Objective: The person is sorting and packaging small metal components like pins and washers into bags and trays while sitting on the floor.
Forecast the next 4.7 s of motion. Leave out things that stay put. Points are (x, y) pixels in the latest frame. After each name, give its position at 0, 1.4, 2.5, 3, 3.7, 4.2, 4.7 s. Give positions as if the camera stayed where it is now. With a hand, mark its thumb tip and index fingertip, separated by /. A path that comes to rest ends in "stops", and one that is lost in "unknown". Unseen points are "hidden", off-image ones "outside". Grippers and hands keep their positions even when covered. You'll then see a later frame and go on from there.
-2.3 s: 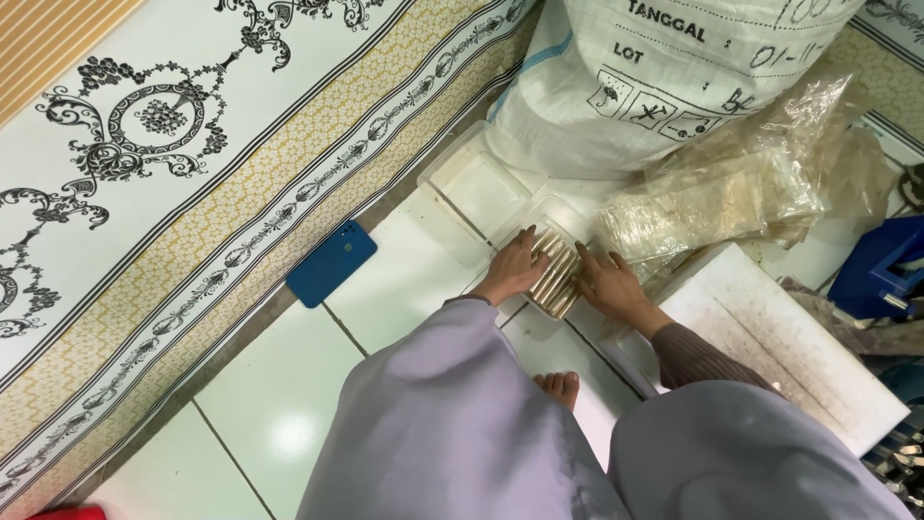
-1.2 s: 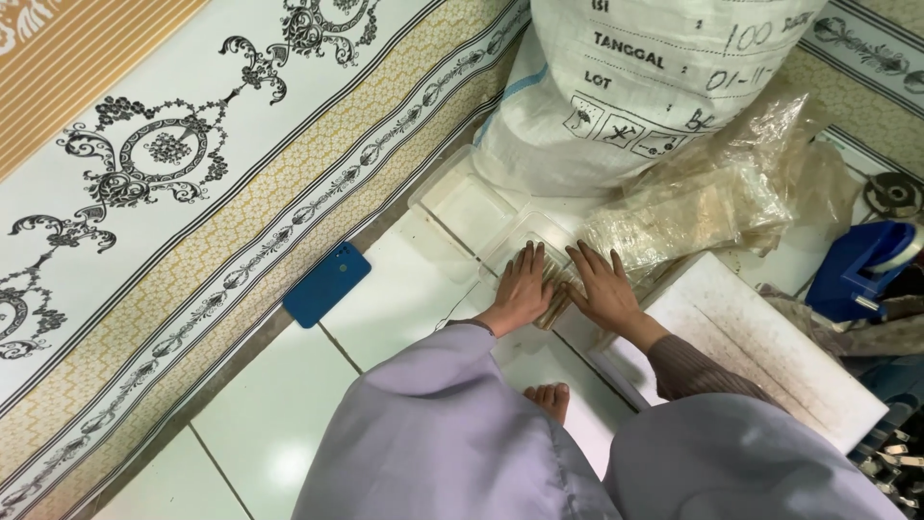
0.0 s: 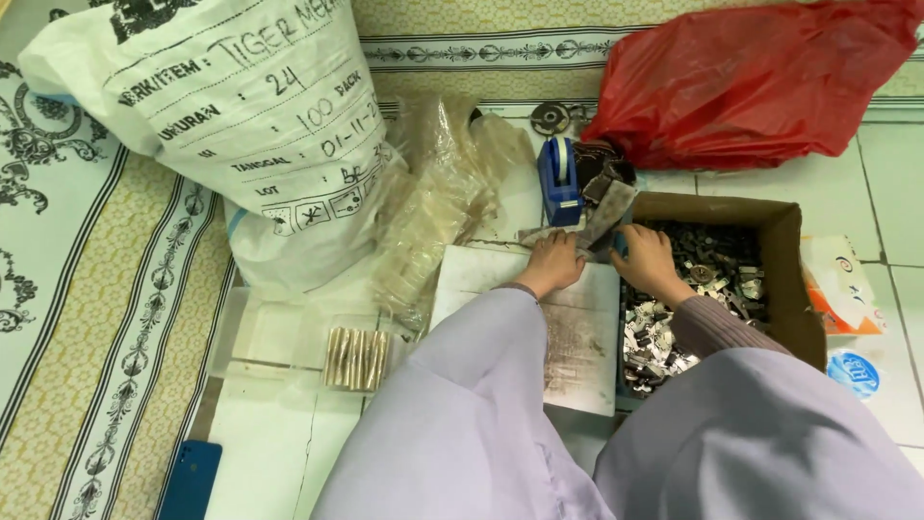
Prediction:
stained grey cloth rag: (592, 227) (565, 239) (566, 292) (563, 288) (563, 286) (561, 291) (556, 279)
left hand: (587, 257)/(572, 234) (550, 241)/(549, 233) (563, 248)/(560, 263) (564, 244)/(572, 250) (559, 258)/(557, 260) (555, 251)/(541, 266) (554, 264)/(553, 247)
right hand: (609, 251)/(617, 229) (576, 228)/(570, 206) (576, 254)/(569, 273) (605, 244)/(588, 263) (570, 241)/(577, 267) (578, 245)/(585, 269) (573, 263)/(574, 259)

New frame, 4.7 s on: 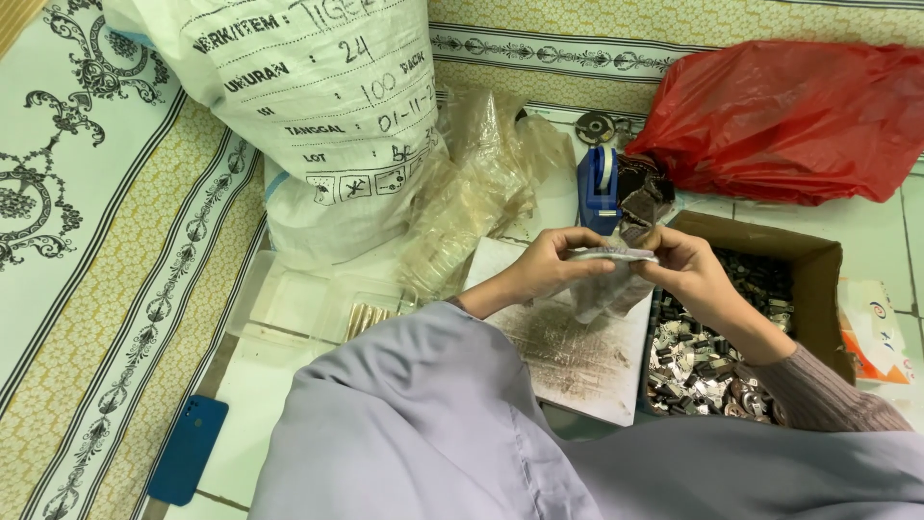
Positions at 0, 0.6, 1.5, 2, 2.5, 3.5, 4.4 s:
stained grey cloth rag: (608, 283) (610, 291) (601, 288) (592, 268) (594, 265) (594, 276) (606, 264)
left hand: (614, 267)/(613, 251) (620, 275)/(623, 256) (605, 236)/(585, 259) (590, 217)/(585, 245) (597, 218)/(593, 240) (608, 215)/(631, 234) (619, 223)/(622, 206)
right hand: (630, 270)/(631, 265) (631, 274)/(622, 277) (643, 241)/(646, 265) (660, 228)/(665, 196) (612, 261)/(602, 232) (605, 271)/(590, 242) (653, 245)/(658, 187)

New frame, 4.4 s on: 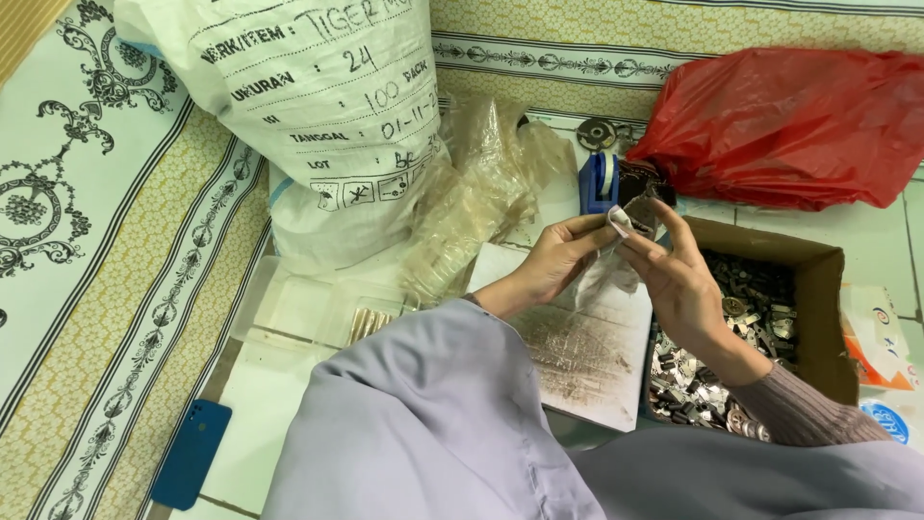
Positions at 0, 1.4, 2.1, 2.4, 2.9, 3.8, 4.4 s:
stained grey cloth rag: (606, 272) (599, 279) (592, 292) (595, 280) (595, 280) (607, 289) (608, 287)
left hand: (620, 231)/(622, 214) (611, 247)/(619, 237) (592, 229)/(590, 259) (589, 235)/(603, 223) (602, 242)/(603, 237) (615, 256)/(616, 230) (615, 250)/(607, 255)
right hand: (653, 253)/(658, 195) (655, 272)/(635, 219) (611, 292)/(606, 236) (630, 264)/(635, 225) (628, 271)/(629, 224) (713, 208)/(655, 203) (709, 209)/(639, 203)

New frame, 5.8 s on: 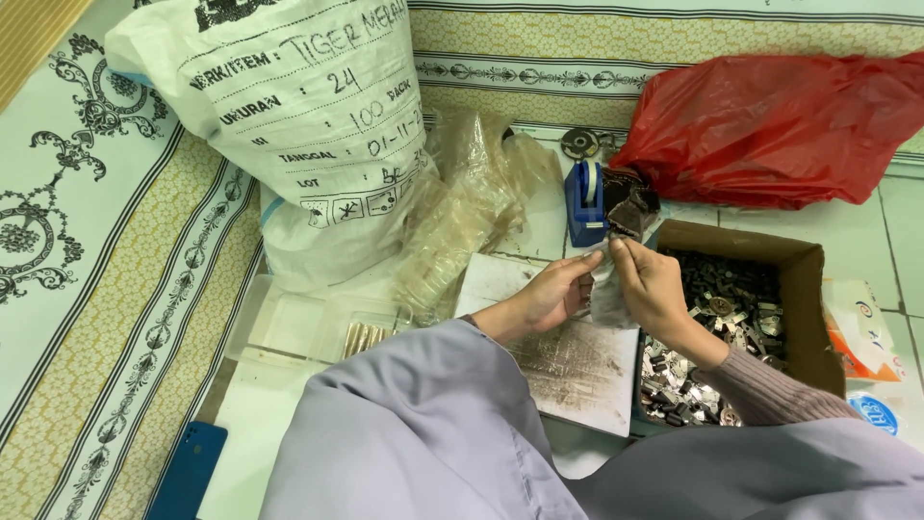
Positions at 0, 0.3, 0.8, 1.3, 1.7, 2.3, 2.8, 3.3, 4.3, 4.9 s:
stained grey cloth rag: (608, 293) (608, 299) (583, 304) (616, 278) (661, 247) (604, 290) (615, 301) (616, 301) (601, 302) (612, 309)
left hand: (613, 238)/(597, 266) (606, 247)/(597, 270) (598, 244)/(586, 256) (537, 208)/(573, 213) (541, 213)/(589, 214) (562, 232)/(593, 246) (591, 251)/(612, 252) (577, 238)/(617, 260) (579, 233)/(610, 259) (602, 247)/(599, 272)
right hand: (617, 242)/(613, 269) (642, 230)/(599, 252) (602, 275)/(604, 285) (651, 213)/(642, 230) (735, 205)/(721, 233) (601, 258)/(596, 273) (615, 250)/(599, 255) (617, 252)/(615, 290) (610, 244)/(592, 255) (637, 227)/(624, 256)

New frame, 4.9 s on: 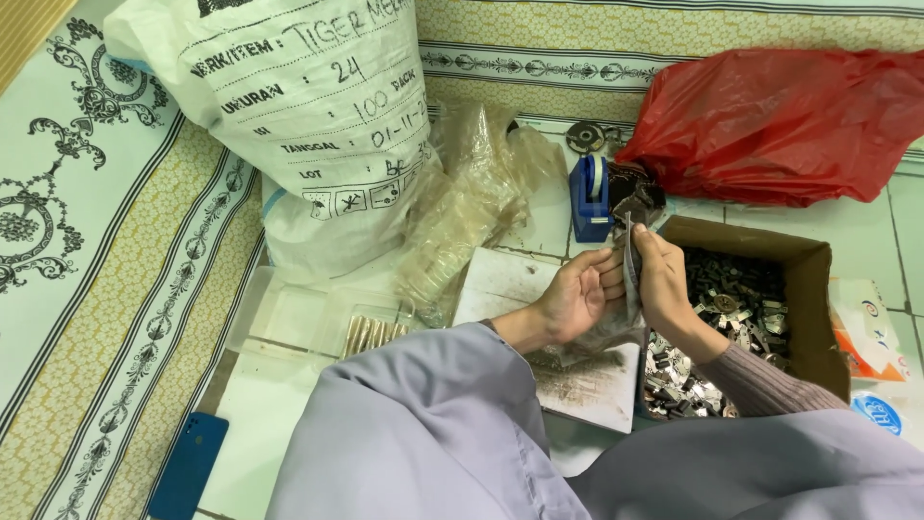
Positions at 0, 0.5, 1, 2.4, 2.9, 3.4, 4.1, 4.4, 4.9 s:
stained grey cloth rag: (618, 306) (631, 285) (619, 278) (631, 269) (616, 290) (614, 294) (606, 302) stops
left hand: (610, 244)/(607, 270) (585, 232)/(638, 237) (570, 227)/(622, 226) (581, 296)/(603, 216) (613, 329)/(620, 230) (623, 340)/(629, 240) (585, 296)/(596, 216) (607, 336)/(614, 232) (616, 341)/(628, 245)
right hand: (645, 223)/(631, 253) (669, 213)/(627, 210) (634, 239)/(609, 220) (674, 210)/(632, 200) (632, 240)/(605, 258) (633, 226)/(609, 262) (639, 242)/(611, 239) (615, 244)/(593, 258) (628, 245)/(607, 258)

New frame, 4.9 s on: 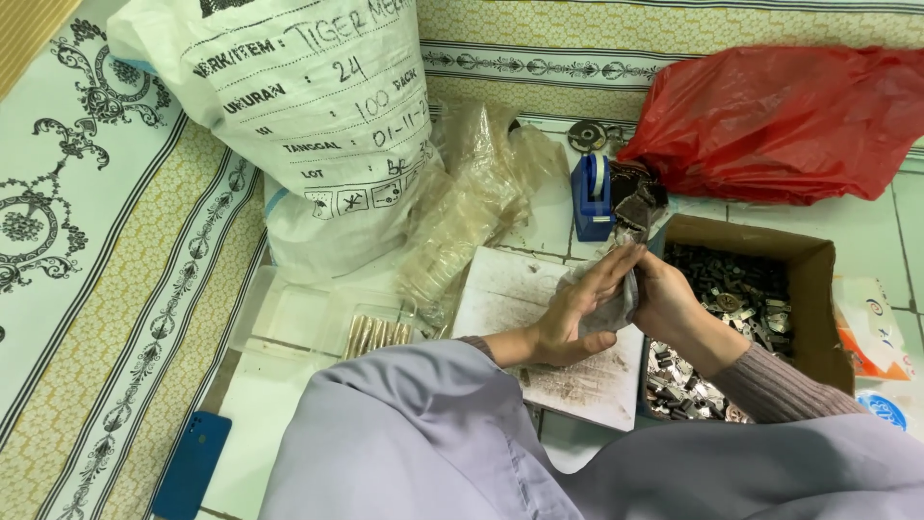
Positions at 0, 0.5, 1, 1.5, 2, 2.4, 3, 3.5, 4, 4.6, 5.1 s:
stained grey cloth rag: (609, 300) (622, 286) (589, 309) (590, 308) (623, 265) (616, 278) (607, 268) (611, 266) (587, 320) (614, 236) (609, 240)
left hand: (618, 342)/(630, 245) (554, 256)/(590, 216) (556, 243)/(581, 202) (564, 245)/(594, 204) (610, 260)/(583, 189) (615, 246)/(594, 257) (585, 222)/(567, 263) (601, 239)/(594, 260) (598, 299)/(600, 295) (603, 252)/(599, 244) (586, 271)/(576, 262)
right hand: (630, 245)/(609, 258) (663, 208)/(640, 221) (614, 258)/(590, 258) (617, 244)/(585, 256) (687, 211)/(649, 212) (653, 222)/(624, 232) (654, 225)/(629, 231) (661, 224)/(634, 227) (568, 340)/(563, 337) (631, 243)/(628, 221) (618, 284)/(621, 266)

